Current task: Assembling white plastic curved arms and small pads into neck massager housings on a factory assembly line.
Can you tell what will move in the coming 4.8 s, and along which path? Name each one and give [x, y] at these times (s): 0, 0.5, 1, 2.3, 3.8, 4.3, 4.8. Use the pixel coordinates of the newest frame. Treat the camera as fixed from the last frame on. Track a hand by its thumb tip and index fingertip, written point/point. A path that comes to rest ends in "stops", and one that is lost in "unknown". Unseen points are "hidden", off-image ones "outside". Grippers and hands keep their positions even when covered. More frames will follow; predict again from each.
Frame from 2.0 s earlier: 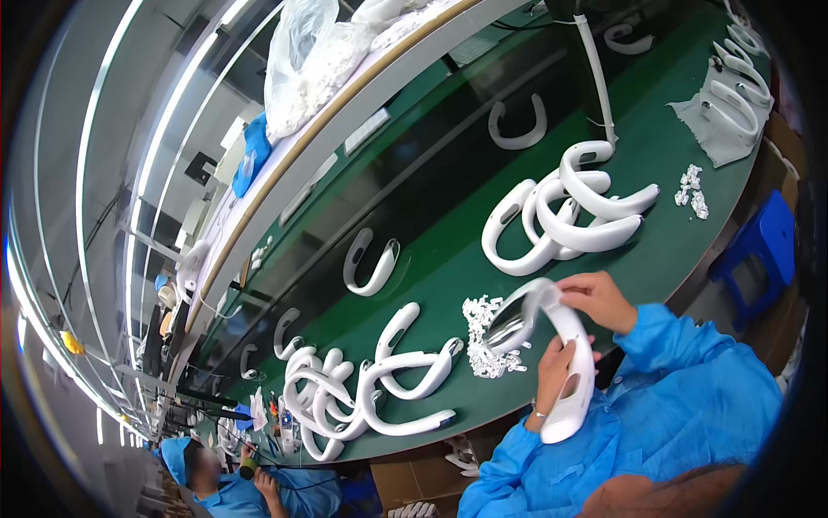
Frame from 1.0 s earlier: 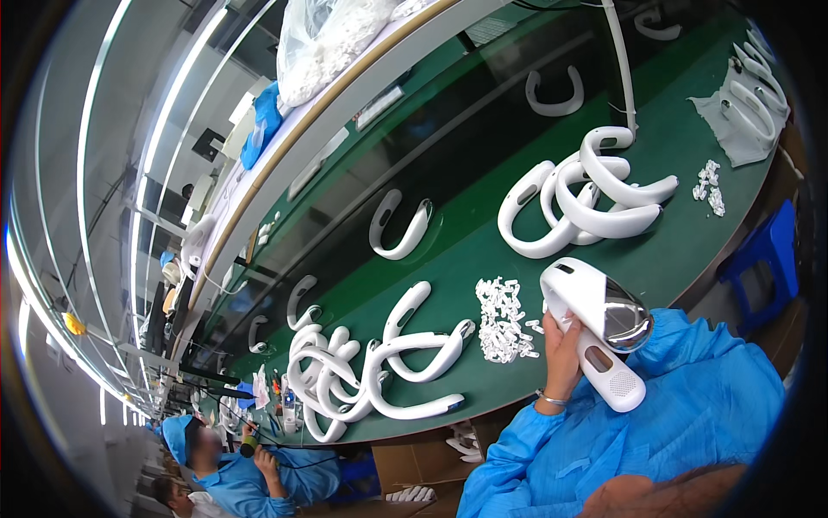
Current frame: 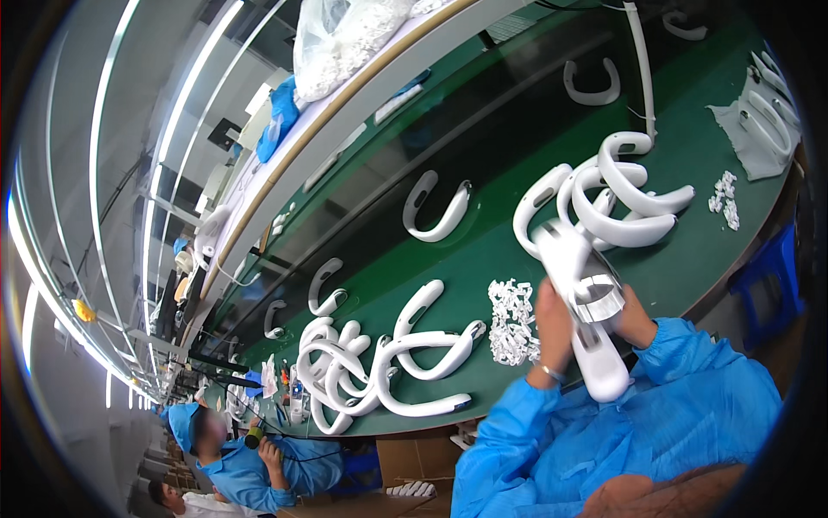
white U-shaped neck massager: [580, 298] [464, 121] [578, 101] stops
white U-shaped neck massager: [436, 207] [436, 207] [468, 183] [633, 349] [628, 333] [634, 348] [546, 355]
left hand: [566, 292]/[567, 282] [459, 168]/[457, 170] [442, 222]/[440, 225] [613, 327]/[608, 304] [605, 325]/[602, 299] [615, 335]/[609, 310] [559, 332]/[556, 320]
right hand: [593, 305]/[583, 288] [607, 324]/[600, 325] [720, 190]/[718, 181] [621, 316]/[616, 309] [617, 326]/[611, 298] [615, 345]/[607, 322] [568, 308]/[558, 302]

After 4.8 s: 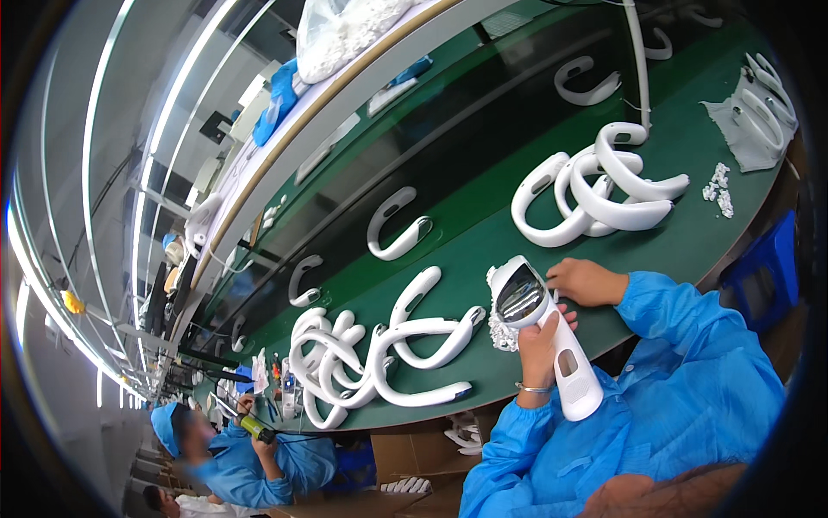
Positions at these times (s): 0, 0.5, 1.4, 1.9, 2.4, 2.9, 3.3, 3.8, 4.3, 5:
white U-shaped neck massager: [550, 330] [532, 306] [605, 303] [606, 321] [606, 315] [618, 315] [622, 321] [634, 312] [618, 269] [682, 237]
left hand: [557, 315]/[552, 305] [542, 306]/[552, 298] [578, 293]/[576, 281] [568, 294]/[574, 278] [564, 295]/[579, 282] [583, 300]/[587, 285] [585, 305]/[578, 284] [589, 301]/[587, 283] [574, 285]/[579, 281] [646, 263]/[652, 261]
right hand: [564, 293]/[553, 287] [576, 301]/[576, 298] [585, 288]/[582, 284] [588, 293]/[584, 287] [594, 293]/[588, 288] [599, 294]/[594, 290] [594, 298]/[594, 278] [596, 301]/[589, 279] [634, 267]/[636, 262] [698, 223]/[699, 219]

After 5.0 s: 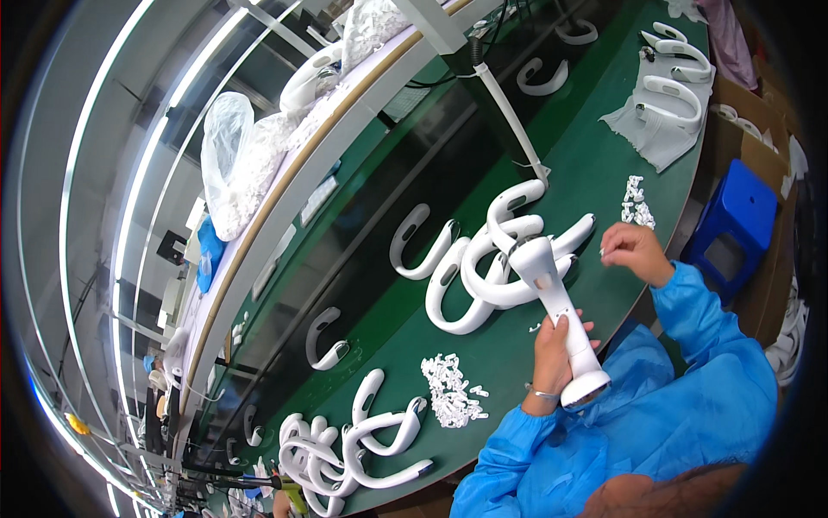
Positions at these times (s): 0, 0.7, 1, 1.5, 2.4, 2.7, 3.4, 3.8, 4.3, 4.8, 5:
white U-shaped neck massager: [559, 317] [529, 363] [536, 357] [569, 360] [440, 303] [377, 223] [424, 196] stops
white U-shaped neck massager: [423, 242] [423, 242] [423, 242] [423, 242] [423, 242] [423, 242] [447, 150] [417, 174] [523, 366] [550, 382] [548, 377]
small white pad: [603, 253] [558, 311] [540, 330] [547, 338] hidden hidden hidden hidden hidden hidden hidden
left hand: [563, 320]/[572, 313] [547, 342]/[546, 331] [548, 341]/[546, 329] [550, 348]/[542, 328] [467, 305]/[486, 307] [389, 260]/[395, 269] [453, 207]/[450, 211] [442, 224]/[439, 224] [511, 336]/[504, 323] [527, 363]/[513, 337] [531, 357]/[525, 332]
right hand: [610, 262]/[610, 258] [558, 335]/[548, 331] [557, 334]/[548, 331] [555, 341]/[549, 323] [562, 306]/[549, 287] [623, 231]/[620, 228] [624, 202]/[625, 201] [620, 186]/[617, 184] [514, 336]/[510, 328] [530, 359]/[524, 338] [542, 359]/[532, 343]

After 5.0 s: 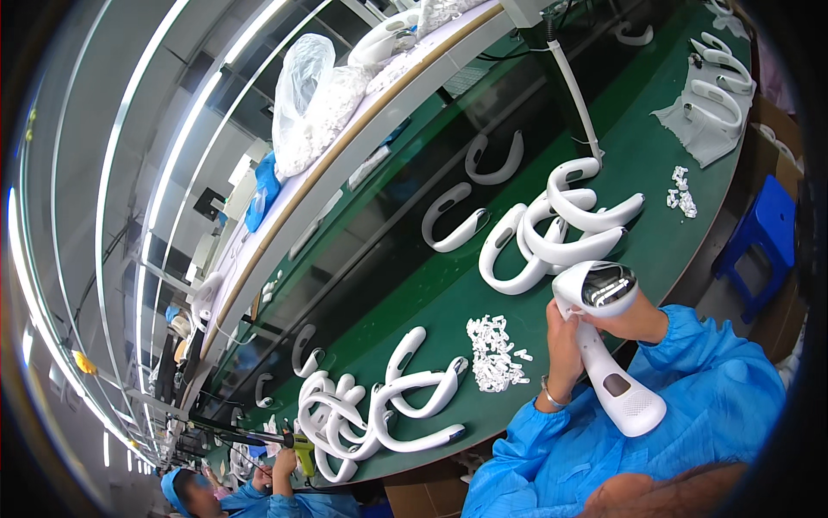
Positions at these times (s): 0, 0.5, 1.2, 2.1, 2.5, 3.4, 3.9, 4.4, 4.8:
white U-shaped neck massager: [595, 337] [592, 345] [608, 352] [477, 359] [487, 356] [556, 336] [538, 342] [421, 237] [450, 190]
white U-shaped neck massager: [454, 218] [454, 218] [454, 218] [454, 218] [454, 218] [454, 218] [454, 218] [480, 146] [500, 133]
left hand: [576, 320]/[571, 296] [579, 321]/[585, 309] [586, 329]/[580, 313] [500, 377]/[494, 361] [507, 369]/[496, 350] [544, 343]/[537, 326] [536, 333]/[533, 319] [416, 267]/[410, 270] [458, 198]/[459, 205]
right hand: [588, 320]/[580, 303] [588, 316]/[586, 310] [587, 322]/[578, 308] [527, 370]/[522, 364] [530, 345]/[523, 342] [547, 336]/[539, 318] [539, 318]/[527, 310] [529, 172]/[516, 156] [539, 157]/[534, 154]

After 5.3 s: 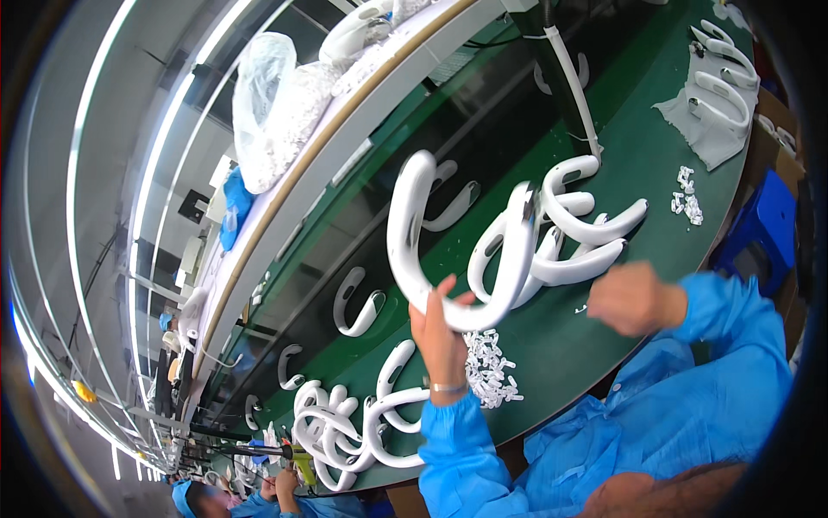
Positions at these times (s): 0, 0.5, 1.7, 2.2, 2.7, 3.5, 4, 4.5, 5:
white U-shaped neck massager: [459, 259] [534, 381] [506, 340] [560, 366] [554, 389] [573, 392] [566, 386] [515, 378] [452, 415]
small white pad: [581, 308] [580, 313] [557, 345] [555, 368] hidden hidden hidden hidden hidden
left hand: [435, 297]/[428, 284] [524, 351]/[529, 341] [536, 342]/[547, 340] [539, 350]/[544, 340] [536, 360]/[536, 344] [564, 353]/[552, 333] [562, 351]/[566, 339] [541, 382]/[554, 374] [485, 410]/[477, 398]
right hand: [603, 321]/[600, 308] [591, 316]/[588, 313] [564, 341]/[563, 347] [569, 374]/[565, 368] [558, 360]/[549, 337] [562, 365]/[554, 332] [562, 346]/[554, 325] [546, 332]/[538, 322] [506, 347]/[499, 340]

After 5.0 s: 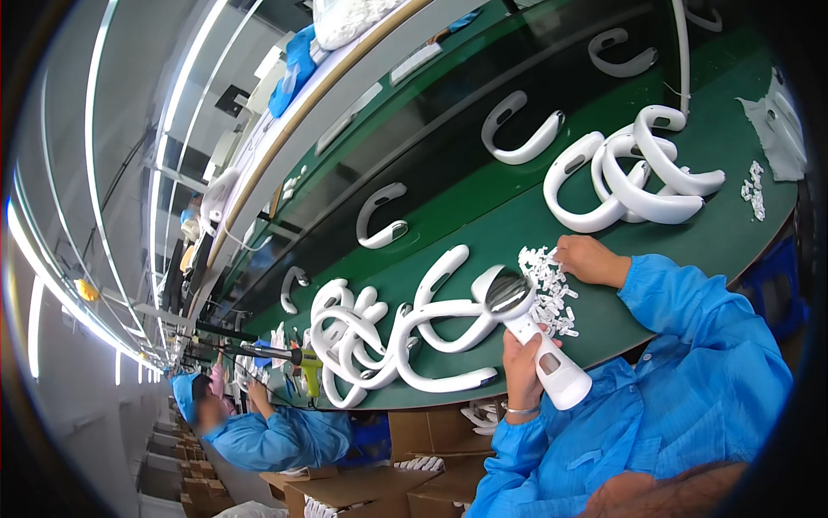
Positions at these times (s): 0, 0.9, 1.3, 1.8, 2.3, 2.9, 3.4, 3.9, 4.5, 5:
white U-shaped neck massager: [530, 330] [616, 296] [637, 314] [650, 324] [615, 255] [486, 86] [534, 96] stops
white U-shaped neck massager: [521, 128] [521, 128] [521, 128] [521, 128] [521, 128] [564, 89] [574, 86] [664, 145] [458, 279] [393, 332]
white U-shaped neck massager: [382, 216] [382, 216] [382, 216] [382, 216] [382, 216] [382, 216] [444, 157] [377, 239] [349, 343] [339, 361]
left hand: [539, 338]/[531, 324] [590, 299]/[574, 275] [586, 301]/[570, 281] [595, 308]/[579, 284] [567, 251]/[570, 242] [476, 149]/[473, 157] [427, 206]/[427, 206] [376, 273]/[377, 266] [371, 333]/[363, 331] [402, 372]/[396, 368]
right hand: [566, 275]/[561, 266] [595, 288]/[586, 269] [589, 292]/[587, 276] [600, 308]/[588, 296] [603, 249]/[598, 241] [599, 129]/[588, 114] [650, 170]/[639, 146] [694, 228]/[691, 205] [555, 298]/[536, 283] [471, 346]/[453, 343]

